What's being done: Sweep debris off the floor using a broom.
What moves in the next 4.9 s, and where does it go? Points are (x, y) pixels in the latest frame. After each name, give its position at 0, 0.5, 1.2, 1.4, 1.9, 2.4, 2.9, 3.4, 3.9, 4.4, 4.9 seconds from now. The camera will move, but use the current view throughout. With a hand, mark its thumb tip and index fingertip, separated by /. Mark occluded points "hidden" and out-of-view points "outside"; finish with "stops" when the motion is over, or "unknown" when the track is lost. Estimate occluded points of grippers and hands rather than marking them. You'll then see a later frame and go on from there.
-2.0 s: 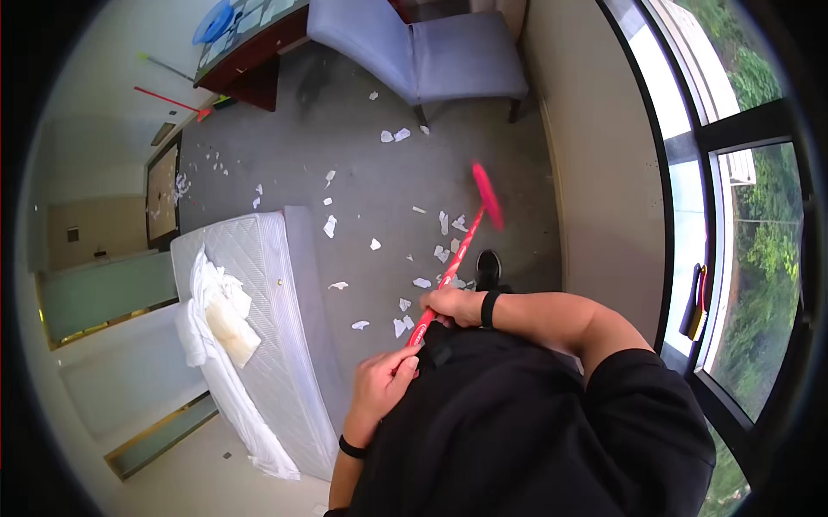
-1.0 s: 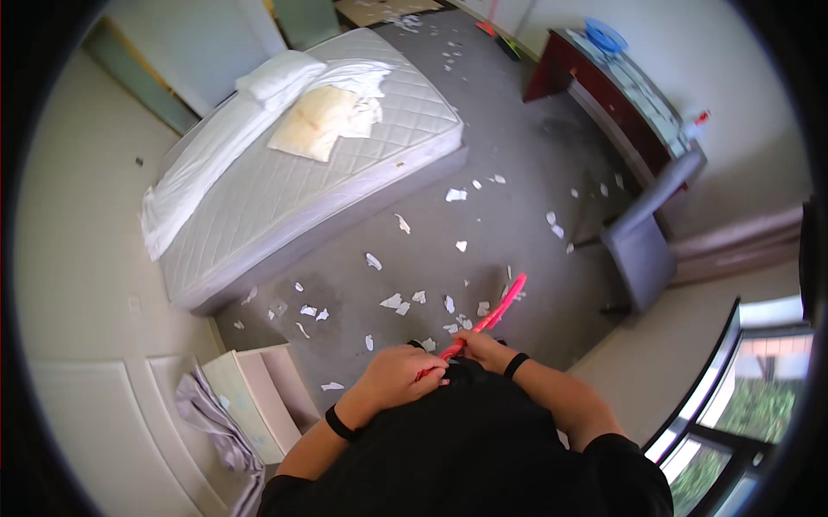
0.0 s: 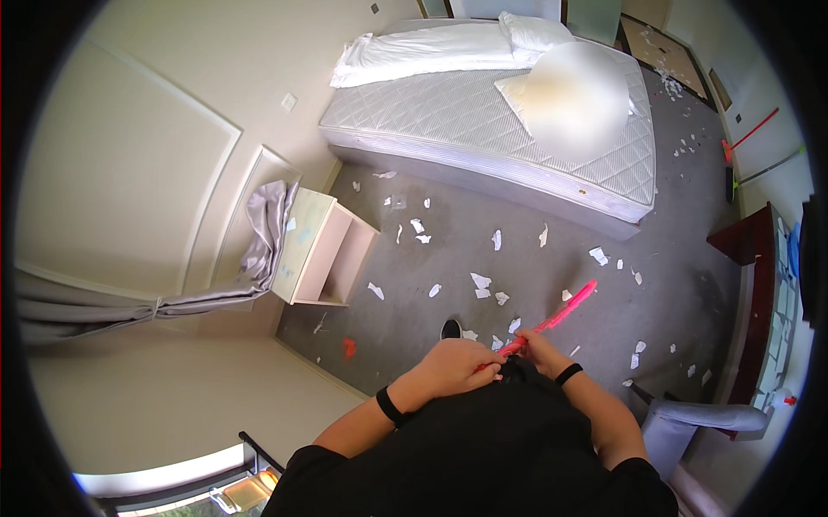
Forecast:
red broom with pink head: (541, 327) (473, 296) (400, 230) (391, 204) (382, 182) (337, 168) (322, 167) (323, 141) (332, 137) stops
left hand: (496, 370)/(500, 362) (408, 339)/(416, 329) (333, 272)/(336, 261) (338, 243)/(341, 231) (338, 207)/(338, 197) (305, 194)/(302, 185) (294, 187)/(288, 180) (325, 144)/(317, 140) (336, 126)/(328, 123) (343, 128)/(337, 123) (335, 118)/(327, 116)
right hand: (515, 333)/(515, 340) (460, 312)/(459, 320) (396, 259)/(397, 268) (388, 238)/(388, 247) (377, 224)/(380, 228) (346, 202)/(347, 206) (334, 201)/(338, 205) (336, 172)/(345, 170) (349, 168)/(357, 166) stops

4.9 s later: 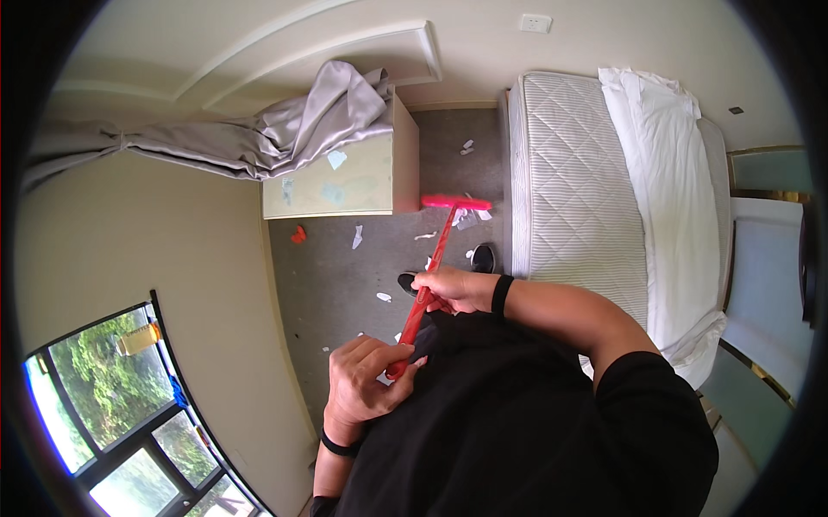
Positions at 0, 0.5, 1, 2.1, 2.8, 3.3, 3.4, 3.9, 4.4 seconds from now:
red broom with pink head: (441, 246) (448, 249) (386, 371) (383, 391) (418, 336) (391, 407) (393, 407) (403, 406) (359, 410)
left hand: (412, 362)/(409, 353) (426, 366)/(427, 353) (407, 441)/(399, 438) (434, 455)/(421, 451) (437, 431)/(431, 427) (425, 483)/(421, 484) (423, 485)/(420, 486) (416, 474)/(413, 475) (411, 485)/(401, 482)
right hand: (413, 284)/(419, 298) (426, 285)/(430, 294) (392, 381)/(402, 389) (411, 403)/(424, 406) (430, 355)/(441, 359) (414, 416)/(420, 417) (415, 414)/(421, 415) (425, 404)/(430, 403) (397, 411)/(402, 413)

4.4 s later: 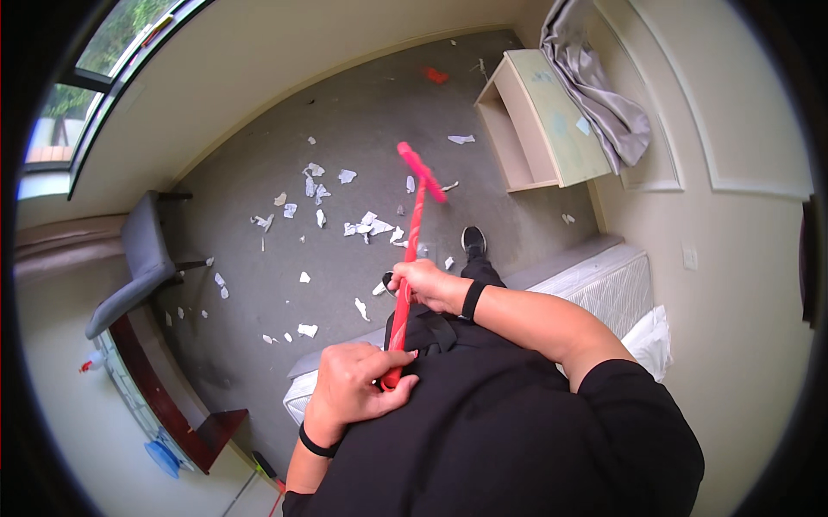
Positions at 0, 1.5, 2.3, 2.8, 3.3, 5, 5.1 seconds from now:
red broom with pink head: (414, 233) (431, 240) (461, 212) (417, 225) (452, 217) (457, 274) (448, 280)
left hand: (410, 374)/(409, 362) (505, 334)/(503, 323) (494, 316)/(489, 313) (509, 324)/(500, 307) (493, 323)/(484, 308) (457, 385)/(461, 374) (447, 383)/(449, 372)
right hand: (394, 274)/(392, 281) (432, 284)/(435, 286) (445, 264)/(446, 267) (424, 277)/(427, 280) (443, 272)/(450, 277) (442, 328)/(453, 334) (437, 332)/(448, 336)

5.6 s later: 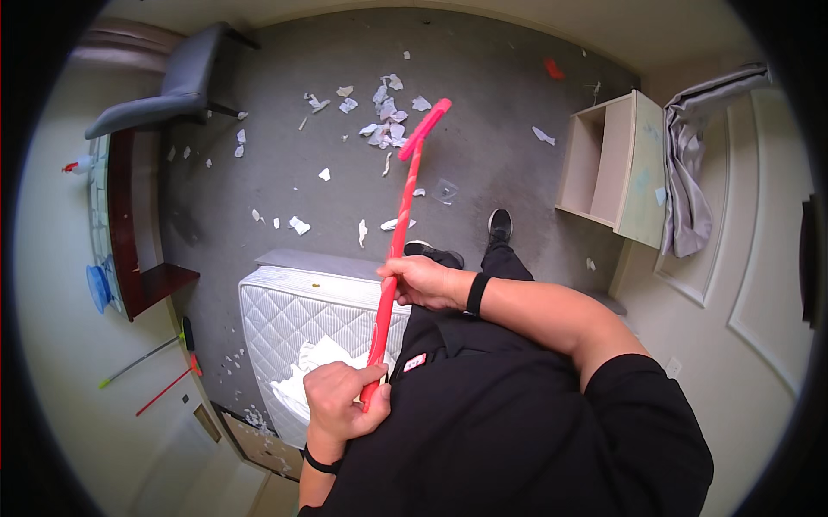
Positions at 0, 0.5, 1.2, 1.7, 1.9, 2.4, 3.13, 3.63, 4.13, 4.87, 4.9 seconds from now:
red broom with pink head: (404, 213) (396, 251) (365, 246) (390, 252) (397, 251) (368, 249) (342, 241) (357, 306) (320, 256) (303, 207) (305, 197)
left hand: (380, 384)/(382, 371) (356, 371)/(356, 365) (385, 394)/(377, 388) (446, 364)/(437, 361) (444, 355)/(437, 349) (436, 394)/(428, 389) (400, 397)/(397, 391) (364, 401)/(358, 399) (390, 405)/(382, 397) (376, 350)/(364, 337) (374, 345)/(361, 329)
right hand: (380, 271)/(385, 281) (384, 287)/(387, 296) (374, 304)/(385, 311) (409, 306)/(424, 309) (408, 291)/(421, 295) (389, 305)/(405, 310) (369, 292)/(376, 298) (373, 332)/(381, 335) (343, 298)/(354, 304) (324, 263)/(333, 264) (324, 255)/(335, 256)

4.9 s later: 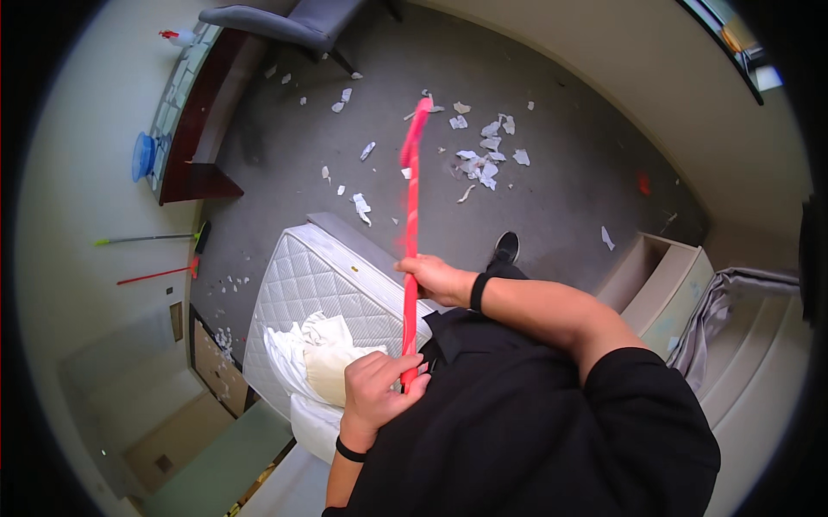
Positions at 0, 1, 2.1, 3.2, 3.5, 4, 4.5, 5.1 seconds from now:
red broom with pink head: (413, 217) (392, 141) (410, 168) (448, 197) (499, 184) (463, 133) (416, 83) (469, 82)
left hand: (419, 373)/(418, 359) (349, 264)/(357, 235) (372, 290)/(382, 257) (403, 323)/(412, 298) (401, 284)/(413, 266) (385, 199)/(398, 182) (374, 164)/(383, 140) (466, 129)/(464, 114)
right hand: (398, 267)/(405, 272) (370, 172)/(374, 180) (381, 181)/(382, 192) (403, 207)/(404, 218) (447, 186)/(444, 197) (424, 155)/(423, 165) (389, 123)/(394, 130) (437, 124)/(441, 132)

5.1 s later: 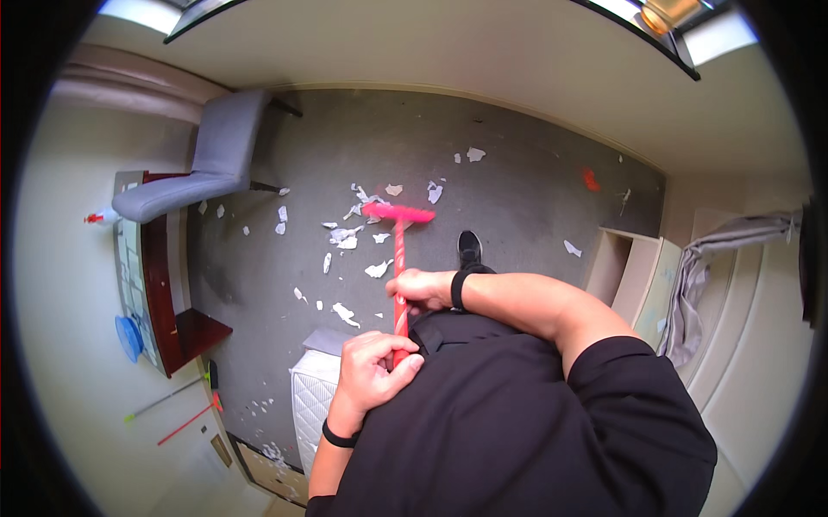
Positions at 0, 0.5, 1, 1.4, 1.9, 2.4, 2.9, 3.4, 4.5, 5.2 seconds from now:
red broom with pink head: (400, 258) (396, 237) (488, 214) (490, 229) (477, 220) (455, 234) (416, 261) (401, 243) (324, 292) (353, 270)
left hand: (422, 360)/(414, 345) (439, 368)/(431, 344) (440, 316)/(442, 298) (437, 322)/(429, 311) (412, 326)/(409, 327) (426, 353)/(421, 355) (423, 356)/(417, 358) (395, 371)/(386, 353) (322, 369)/(318, 361) (349, 335)/(349, 325)
right hand: (386, 291)/(394, 298) (391, 280)/(398, 288) (456, 246)/(454, 256) (452, 259)/(457, 272) (430, 252)/(430, 262) (414, 274)/(422, 282) (397, 298)/(403, 304) (389, 277)/(393, 288) (337, 313)/(344, 316) (353, 293)/(356, 296)

